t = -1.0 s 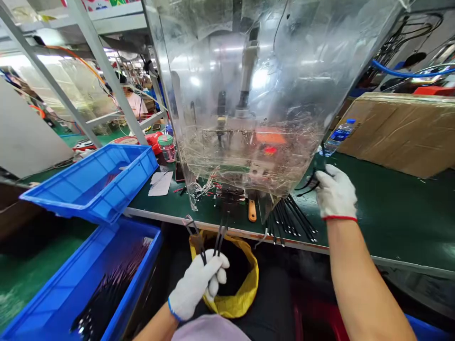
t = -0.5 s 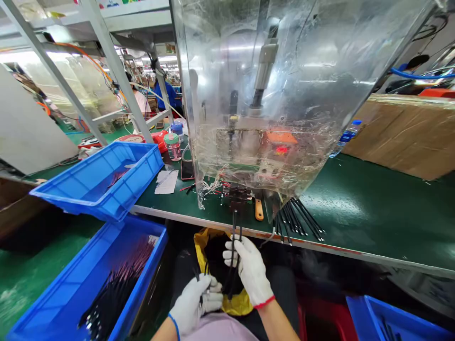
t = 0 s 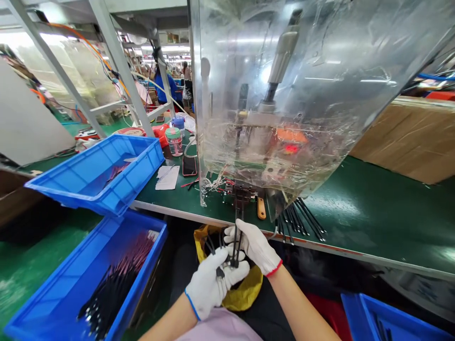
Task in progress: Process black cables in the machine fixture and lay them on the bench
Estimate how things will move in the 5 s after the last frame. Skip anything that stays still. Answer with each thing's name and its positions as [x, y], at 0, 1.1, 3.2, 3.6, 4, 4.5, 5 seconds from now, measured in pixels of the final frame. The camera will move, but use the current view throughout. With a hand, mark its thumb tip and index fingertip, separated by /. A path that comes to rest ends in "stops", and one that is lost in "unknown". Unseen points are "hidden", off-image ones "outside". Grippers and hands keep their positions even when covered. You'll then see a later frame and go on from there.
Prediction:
bundle of black cables: [213, 256] [208, 262] [169, 295] [200, 235] [217, 223] [221, 224] [210, 247]
pair of black cables: [237, 237] [237, 226] [234, 222] [234, 222] [235, 224] [236, 220] [231, 232]
left hand: [227, 249]/[231, 250] [216, 255]/[220, 258] [185, 308]/[185, 315] [211, 241]/[211, 237] [237, 228]/[235, 222] [242, 236]/[243, 241] [232, 257]/[233, 266]
right hand: [234, 217]/[231, 229] [236, 204]/[233, 213] [243, 243]/[242, 252] [249, 255]/[244, 259] [300, 201]/[297, 201] [299, 183]/[296, 187] [316, 232]/[317, 224]

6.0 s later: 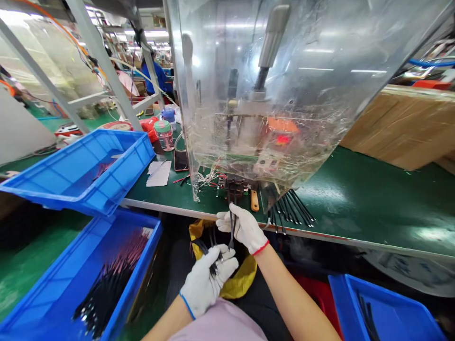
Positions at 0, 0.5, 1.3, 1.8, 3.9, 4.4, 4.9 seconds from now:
bundle of black cables: [205, 252] [199, 261] [192, 262] [193, 266] [171, 270] [202, 266] [164, 269]
pair of black cables: hidden hidden [212, 263] [213, 269] hidden [215, 268] [174, 266]
pair of black cables: [232, 227] [229, 219] stops
left hand: [218, 249]/[222, 248] [209, 252]/[212, 252] [208, 285]/[209, 294] [208, 290]/[202, 307] [189, 294]/[190, 307] [208, 289]/[203, 306] [183, 284]/[186, 268]
right hand: [228, 205]/[227, 218] [228, 198]/[225, 207] [223, 239]/[214, 251] [225, 241]/[221, 244] unknown

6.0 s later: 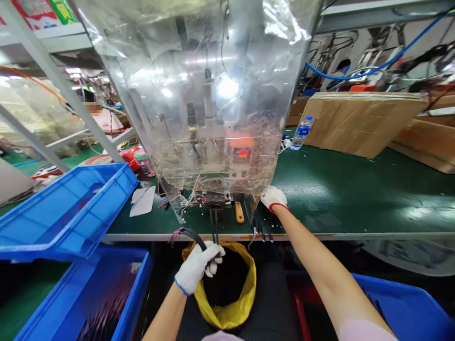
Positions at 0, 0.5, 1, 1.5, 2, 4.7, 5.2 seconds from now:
bundle of black cables: [196, 237] [190, 246] [190, 262] [189, 277] [185, 288] [83, 330] hidden
pair of black cables: hidden [294, 198] [216, 266] [212, 250] [213, 237] [211, 240] [211, 240]
left hand: [219, 245]/[222, 252] [214, 253]/[220, 258] unknown
right hand: [262, 194]/[264, 194] [290, 194]/[291, 189] [213, 251]/[215, 249] [208, 229]/[206, 241] [210, 215]/[207, 225] unknown

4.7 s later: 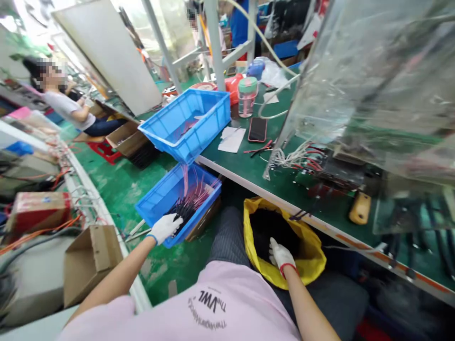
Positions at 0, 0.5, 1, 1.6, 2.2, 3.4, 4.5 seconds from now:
pair of black cables: [300, 214] [300, 214] [308, 213] [315, 211] [264, 237] [264, 230] [266, 249]
pair of black cables: hidden hidden hidden outside [324, 255] [314, 217] [300, 211]
left hand: [183, 220]/[181, 223] [254, 214]/[257, 203] [324, 213]/[316, 215] [328, 233]/[320, 239] [258, 262]/[251, 269] [271, 234]/[275, 239] [260, 262]/[255, 270]

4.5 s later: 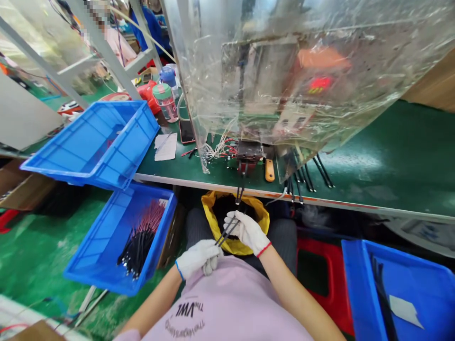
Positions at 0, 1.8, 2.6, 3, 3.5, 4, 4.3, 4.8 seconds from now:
pair of black cables: [227, 232] [194, 246] [221, 188] [227, 190] [221, 202] [211, 226] [219, 214] [220, 218]
pair of black cables: [240, 190] [240, 190] [239, 189] [239, 180] [237, 193] hidden hidden hidden
pair of black cables: hidden hidden hidden [318, 145] [350, 175] [243, 214] [239, 208] [240, 208]
left hand: [222, 247]/[222, 256] [199, 253]/[202, 248] [246, 192]/[245, 186] [251, 200]/[251, 208] [242, 214]/[245, 222] [226, 231]/[226, 237] [233, 216]/[238, 218] [236, 222]/[244, 228]
right hand: [235, 213]/[230, 215] [243, 212]/[245, 216] [325, 156]/[325, 158] [323, 152]/[323, 154] [353, 181]/[352, 174] [241, 201]/[242, 199] [240, 180]/[240, 183] [241, 171]/[240, 178]

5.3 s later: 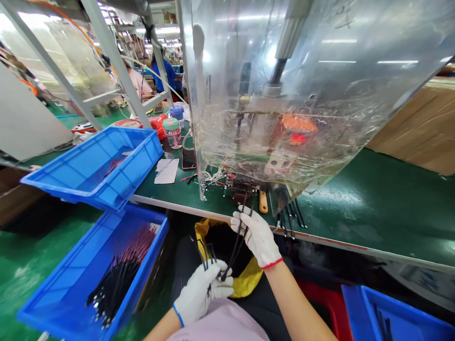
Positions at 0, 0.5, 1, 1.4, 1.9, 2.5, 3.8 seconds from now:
pair of black cables: [204, 257] [210, 245] [208, 239] [204, 243] [203, 246] [196, 258] [200, 260]
pair of black cables: hidden [218, 239] [216, 236] [212, 240] [211, 245] [212, 261] [214, 262]
pair of black cables: [238, 242] [238, 233] [237, 231] [237, 226] [238, 223] [233, 218] [233, 218]
left hand: [220, 263]/[223, 266] [226, 249]/[232, 249] [226, 242]/[230, 241] [218, 246]/[223, 245] [215, 249]/[219, 248] [211, 281]/[213, 290] [212, 281]/[207, 295]
right hand: [239, 215]/[240, 209] [234, 206]/[234, 203] [236, 215]/[231, 223] [234, 203]/[232, 212] [235, 199]/[234, 210] [228, 238]/[218, 251] [227, 237]/[223, 249]

